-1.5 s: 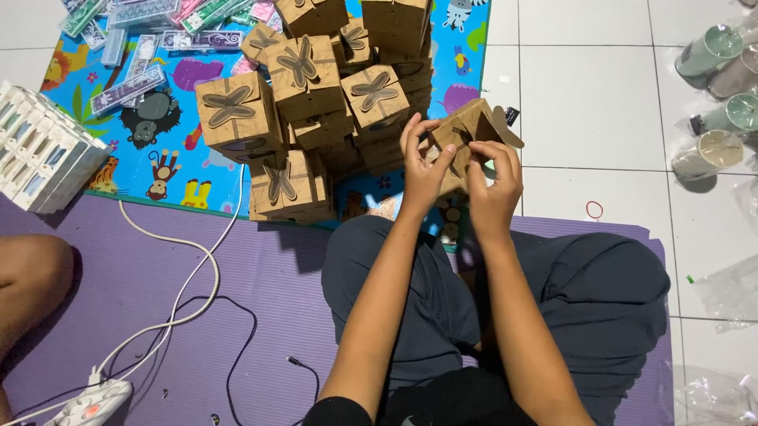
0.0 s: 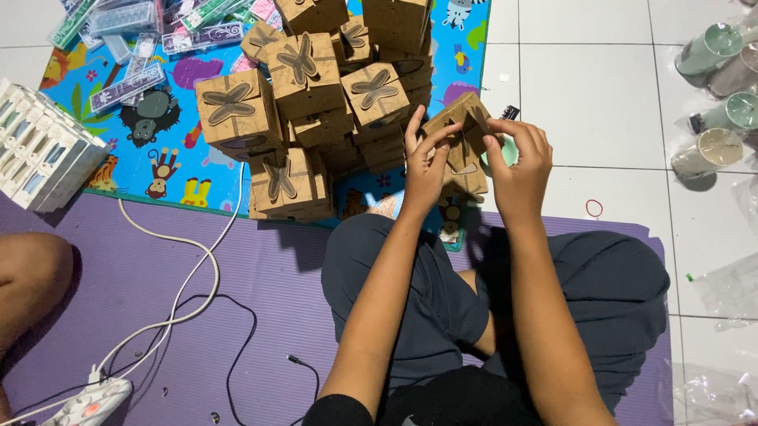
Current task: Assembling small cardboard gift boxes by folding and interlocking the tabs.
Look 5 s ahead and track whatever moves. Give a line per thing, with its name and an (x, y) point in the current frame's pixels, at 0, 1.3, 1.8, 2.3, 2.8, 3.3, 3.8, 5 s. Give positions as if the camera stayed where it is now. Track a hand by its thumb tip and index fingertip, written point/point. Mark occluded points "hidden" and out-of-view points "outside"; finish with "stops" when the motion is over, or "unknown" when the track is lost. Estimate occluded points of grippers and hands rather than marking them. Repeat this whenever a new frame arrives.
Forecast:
brown cardboard gift box with bow top: (459, 130) (455, 132) (454, 132) (453, 129) (453, 129) (447, 131) stops
left hand: (442, 142)/(457, 122) (440, 141)/(453, 123) (437, 141)/(450, 124) (449, 149)/(448, 122) (465, 152)/(446, 121) (451, 141)/(438, 129) (441, 138)/(434, 139) (441, 143)/(439, 136)
right hand: (487, 138)/(489, 124) (469, 141)/(464, 128) (469, 144)/(462, 136) (468, 142)/(462, 134) (468, 139)/(463, 132) (461, 142)/(457, 134) stops

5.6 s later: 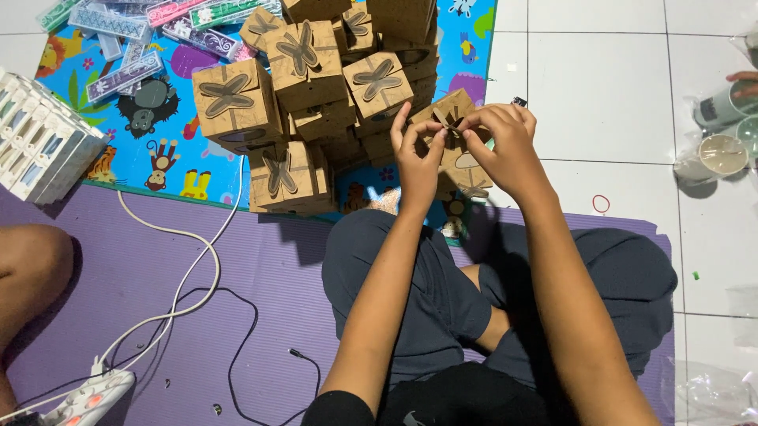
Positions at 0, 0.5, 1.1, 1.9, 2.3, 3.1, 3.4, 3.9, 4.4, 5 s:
brown cardboard gift box with bow top: (450, 124) (449, 124) (461, 130) (468, 154) (471, 159) (482, 161) (483, 160) (488, 159) (487, 158) (483, 152)
left hand: (440, 130)/(440, 128) (438, 127)/(437, 125) (462, 139)/(451, 125) (468, 155)/(459, 141) (467, 163)/(465, 146) (477, 170)/(479, 155) (478, 170)/(478, 159) (482, 174)/(480, 161) (478, 172)/(478, 165) (478, 161)/(474, 157)
right hand: (464, 135)/(461, 130) (460, 137)/(458, 131) (469, 150)/(467, 142) (474, 189)/(472, 168) (482, 164)/(494, 139) (489, 175)/(493, 170) (491, 175)/(495, 172) (495, 175)/(499, 177) (489, 174)/(497, 174) (490, 168)/(495, 172)

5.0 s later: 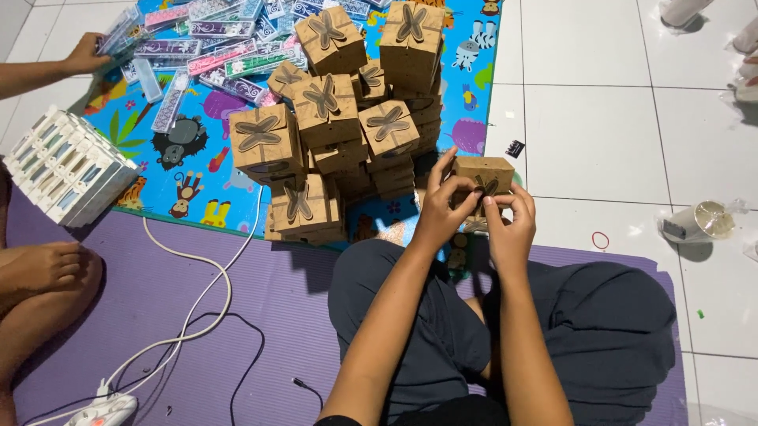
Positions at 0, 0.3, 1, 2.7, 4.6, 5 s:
brown cardboard gift box with bow top: (483, 185) (487, 184) (489, 184) (499, 191) stops
right hand: (490, 200)/(495, 203) (494, 199)/(499, 202) (494, 201)/(498, 205) (504, 202)/(533, 189) (506, 205)/(536, 191) (508, 204)/(541, 190)

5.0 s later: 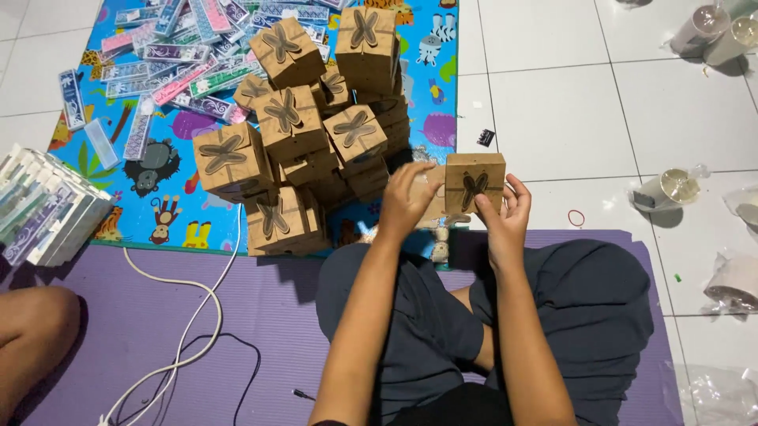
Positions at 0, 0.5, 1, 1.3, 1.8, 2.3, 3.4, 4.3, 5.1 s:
brown cardboard gift box with bow top: (475, 183) (463, 186) (460, 189) (459, 190) (441, 171) (417, 156) (421, 153) (423, 144) (420, 137)
left hand: (446, 184)/(442, 161) (464, 197)/(449, 173) (459, 193)/(441, 172) (457, 194)/(439, 172) (442, 176)/(423, 164) (415, 160)/(403, 153) (422, 165)/(402, 149) (419, 169)/(392, 144) (406, 166)/(392, 148)
right hand: (480, 197)/(511, 179) (470, 202)/(499, 184) (466, 205)/(489, 186) (465, 207)/(488, 186) (453, 179)/(460, 172) (431, 162)/(437, 163) (437, 159)/(451, 141) (441, 160)/(451, 143) (438, 153)/(450, 134)

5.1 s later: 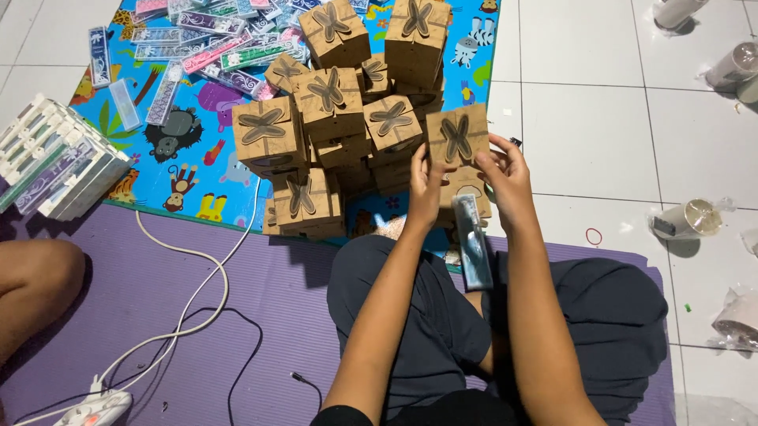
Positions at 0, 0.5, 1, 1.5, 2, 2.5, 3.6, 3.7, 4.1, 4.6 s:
brown cardboard gift box with bow top: (457, 137) (398, 95) (388, 103) stops
unfolded cardboard box blank with window: (457, 189) (457, 189) (457, 189) (449, 184) (455, 195) (466, 191) (522, 173) (522, 168) (527, 167) (557, 179)
blue patterned plastic case: (473, 241) (473, 241) (473, 241) (473, 241) (472, 235) (474, 232) (533, 233) (535, 232) (532, 243) (532, 243)
left hand: (440, 164)/(425, 145) (455, 175)/(449, 160) (452, 173)/(448, 162) (455, 172)/(453, 166) (447, 217)/(436, 204) (441, 214)/(419, 198) (436, 167)/(441, 160) (434, 164)/(439, 158) (439, 164)/(444, 159) (495, 192)/(462, 156)
right hand: (478, 153)/(489, 137) (417, 104)/(434, 99) (407, 109)/(422, 111) (436, 114)/(444, 117) (459, 245)/(475, 223) (458, 245)/(474, 222) (502, 237)/(542, 229) (506, 233)/(545, 225) (532, 198)/(553, 182) (539, 202)/(537, 190)

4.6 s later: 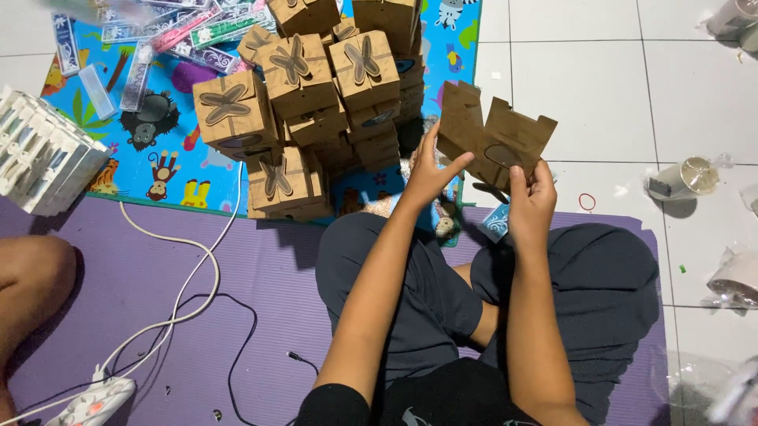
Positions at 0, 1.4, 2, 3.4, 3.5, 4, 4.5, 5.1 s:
unfolded cardboard box blank with window: (494, 140) (477, 143) (471, 152) (462, 133) (464, 134) (473, 142) (491, 146) (472, 132)
left hand: (473, 160)/(439, 123) (474, 157)/(467, 132) (468, 160)/(453, 147) (446, 138)/(431, 146) (447, 138)/(433, 145) (453, 141)/(440, 149) (465, 152)/(437, 121) (457, 150)/(417, 115)
right hand: (519, 168)/(517, 156) (508, 173)/(506, 150) (509, 172)/(505, 150) (488, 181)/(501, 168) (494, 180)/(503, 167) (502, 172)/(497, 171) (508, 164)/(509, 182) (504, 176)/(500, 168)

